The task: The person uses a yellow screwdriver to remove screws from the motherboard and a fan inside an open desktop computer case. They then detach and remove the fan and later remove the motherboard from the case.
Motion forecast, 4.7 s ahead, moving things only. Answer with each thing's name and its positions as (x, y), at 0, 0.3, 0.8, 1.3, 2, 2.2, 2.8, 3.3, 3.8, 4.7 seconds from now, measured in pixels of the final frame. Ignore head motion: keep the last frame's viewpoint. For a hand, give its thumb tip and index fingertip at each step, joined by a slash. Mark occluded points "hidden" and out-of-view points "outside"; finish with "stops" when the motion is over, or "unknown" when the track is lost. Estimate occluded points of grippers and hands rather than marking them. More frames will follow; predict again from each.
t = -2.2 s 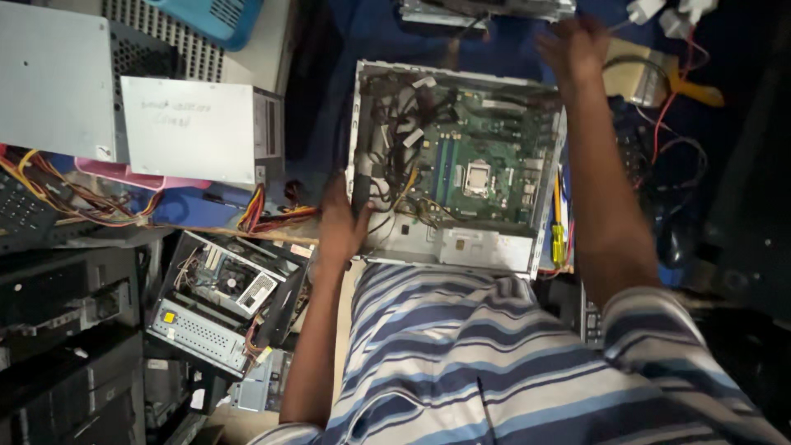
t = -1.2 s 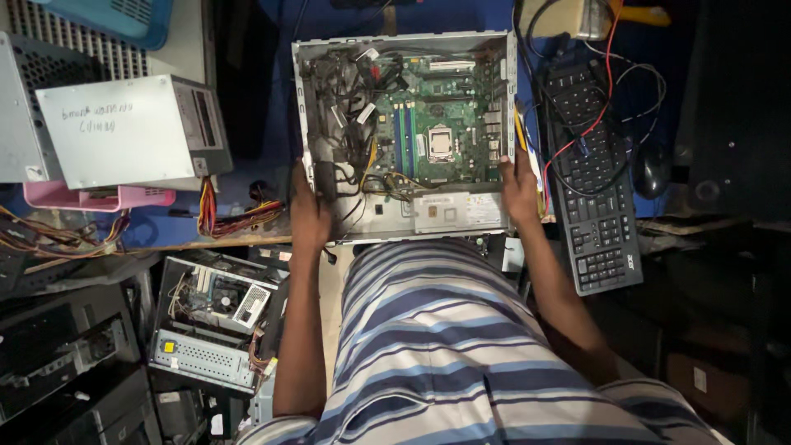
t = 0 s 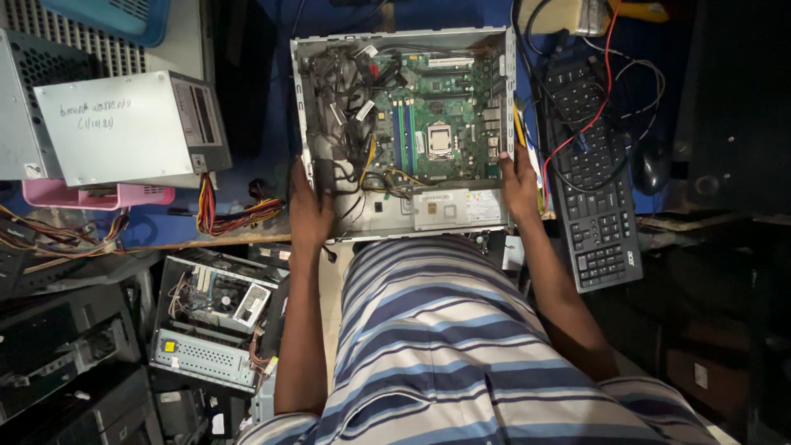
yellow and black power wires: (378, 180) (378, 180) (378, 180) (387, 184) (399, 181) (399, 178) (395, 182) (386, 177) (371, 184) (383, 187)
left hand: (326, 191)/(295, 156) (326, 190)/(296, 155) (378, 190)/(374, 150) (402, 197)/(400, 191) (470, 175)/(467, 165) (466, 174)/(466, 166) (474, 173)/(475, 168) (370, 169)/(372, 158) (353, 218)/(354, 216) (378, 149)/(365, 141)

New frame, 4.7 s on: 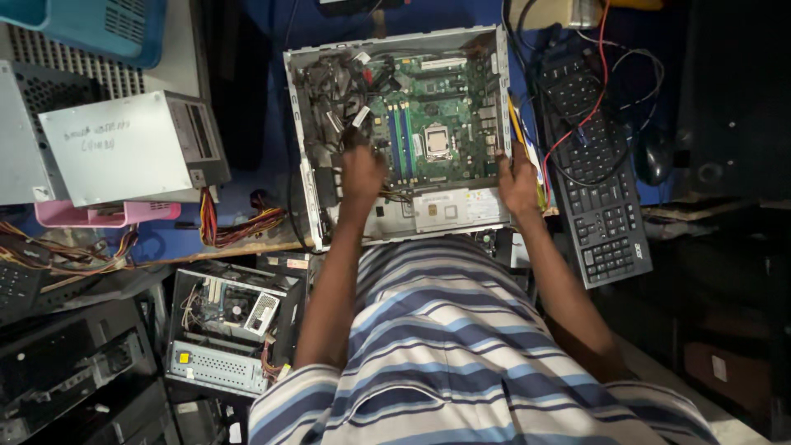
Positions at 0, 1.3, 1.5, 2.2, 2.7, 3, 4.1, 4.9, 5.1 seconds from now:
black cable bundle with white tags: (342, 105) (342, 105) (342, 105) (342, 105) (342, 105) (342, 105) (342, 105) (345, 88) (337, 89)
left hand: (378, 154)/(365, 146) (368, 149)/(362, 149) (367, 142)/(357, 141) (376, 156)/(364, 150) (373, 155)/(365, 154) (375, 160)/(374, 157) (380, 233)/(374, 220) (371, 122)/(372, 108) (361, 133)/(355, 116)

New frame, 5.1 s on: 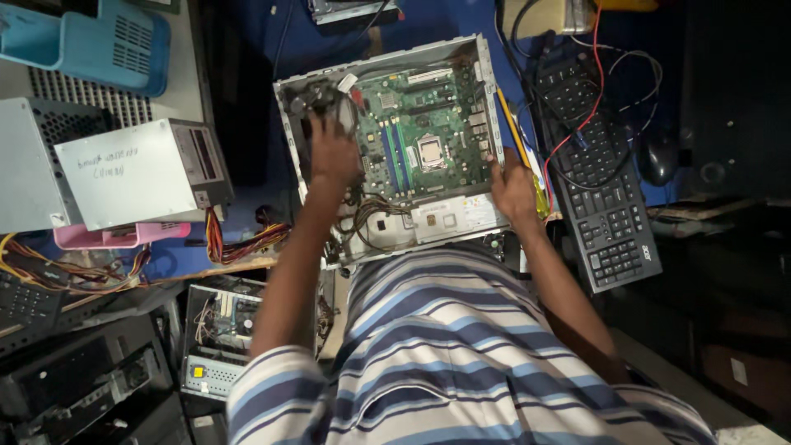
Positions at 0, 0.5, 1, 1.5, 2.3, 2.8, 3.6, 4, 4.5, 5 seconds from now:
black cable bundle with white tags: (328, 110) (317, 117) (318, 119) (304, 123) (298, 197) (318, 201) (282, 215) (313, 202) stops
black data cable with orange connector: hidden hidden hidden hidden (385, 92) (275, 281) hidden hidden (312, 308) (312, 308)
left hand: (354, 151)/(348, 135) (354, 149)/(338, 152) (347, 136)/(341, 137) (331, 139)/(326, 129) (298, 216)/(294, 219) (319, 265)/(317, 263) (328, 237)/(326, 225) (354, 200)/(343, 176) (311, 231)/(309, 212) (286, 261)/(280, 248)
right hand: (494, 159)/(499, 147) (492, 159)/(497, 152) (492, 161)/(500, 153) (427, 148)/(424, 142) (379, 100)/(368, 110) (302, 281)/(296, 276) (331, 308)/(320, 304) (348, 332)/(345, 330) (405, 257)/(396, 253) (534, 199)/(549, 183)

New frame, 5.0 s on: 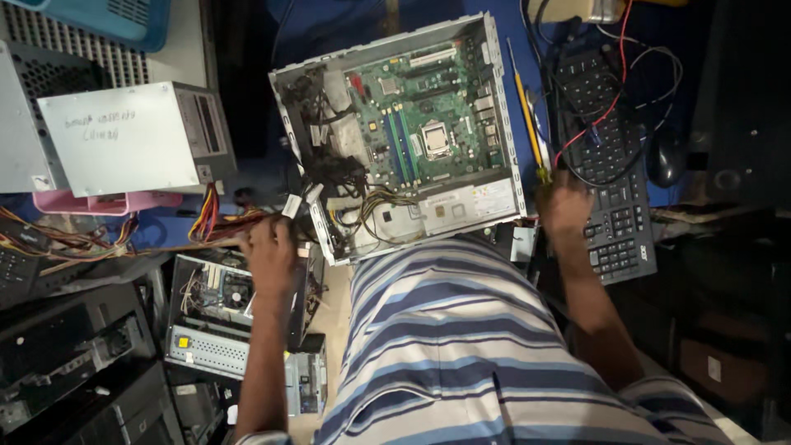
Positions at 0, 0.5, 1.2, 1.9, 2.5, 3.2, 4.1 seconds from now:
long yellow screwdriver: (535, 145) (562, 121) (639, 133) (595, 153) (571, 164) (565, 165) (531, 164)
left hand: (286, 233)/(281, 219) (303, 242)/(292, 214) (312, 248)/(290, 238) (319, 260)/(324, 242) (304, 239)/(295, 251) (304, 240)/(295, 247) (528, 178)/(538, 168)
right hand: (541, 188)/(558, 173) (593, 157)/(604, 161) (728, 171)/(718, 158) (645, 156)/(687, 144) (596, 158)/(627, 152) (588, 157)/(609, 151) (561, 156)/(556, 172)

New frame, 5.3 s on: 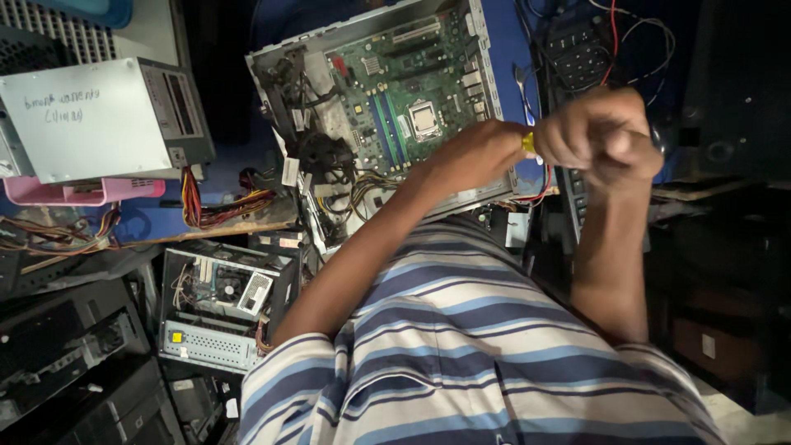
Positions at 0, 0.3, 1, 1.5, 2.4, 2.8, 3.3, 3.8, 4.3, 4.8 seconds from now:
long yellow screwdriver: (528, 143) (531, 150) (535, 141) (533, 152) (529, 171) (519, 159) (515, 165) (529, 181) (514, 180) (515, 179)
left hand: (530, 156)/(527, 153) (520, 160)/(524, 154) (526, 155)/(521, 150) (526, 168)/(524, 161) (521, 180)/(524, 173) (517, 169)/(520, 166) (519, 175)/(514, 171) (512, 185)/(516, 179) (520, 186)/(519, 183) (505, 180)/(514, 173)
right hand: (625, 133)/(588, 154) (579, 138)/(566, 152) (500, 165)/(503, 161) (500, 181)/(499, 175) (551, 163)/(546, 175) (554, 138)/(552, 150) (573, 152)/(553, 180) (578, 164)/(534, 183) (537, 178)/(521, 193) (538, 191)/(538, 180)

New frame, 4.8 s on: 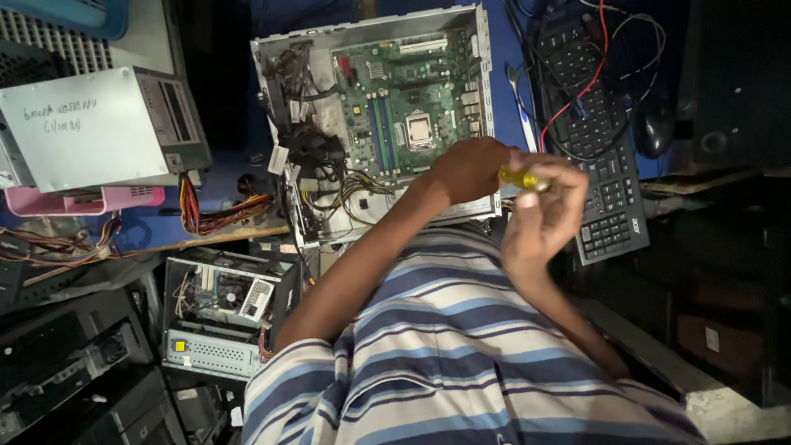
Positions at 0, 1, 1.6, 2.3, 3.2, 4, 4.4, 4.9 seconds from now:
long yellow screwdriver: (508, 177) (514, 173) (517, 168) (510, 176) (503, 156) (504, 173) (506, 171) (513, 165)
left hand: (500, 178)/(509, 170) (502, 174)/(506, 170) (501, 170)/(506, 165) (498, 175)/(502, 173) (501, 178)/(502, 170) (495, 178)/(498, 172) (463, 167)/(465, 159) (451, 160)/(457, 156)
right hand: (529, 189)/(530, 178) (538, 173)/(540, 151) (558, 165)/(551, 152) (541, 189)/(529, 181) (510, 169)/(518, 181) (512, 198)/(525, 164) (509, 193)/(524, 159) (521, 189)/(534, 153)

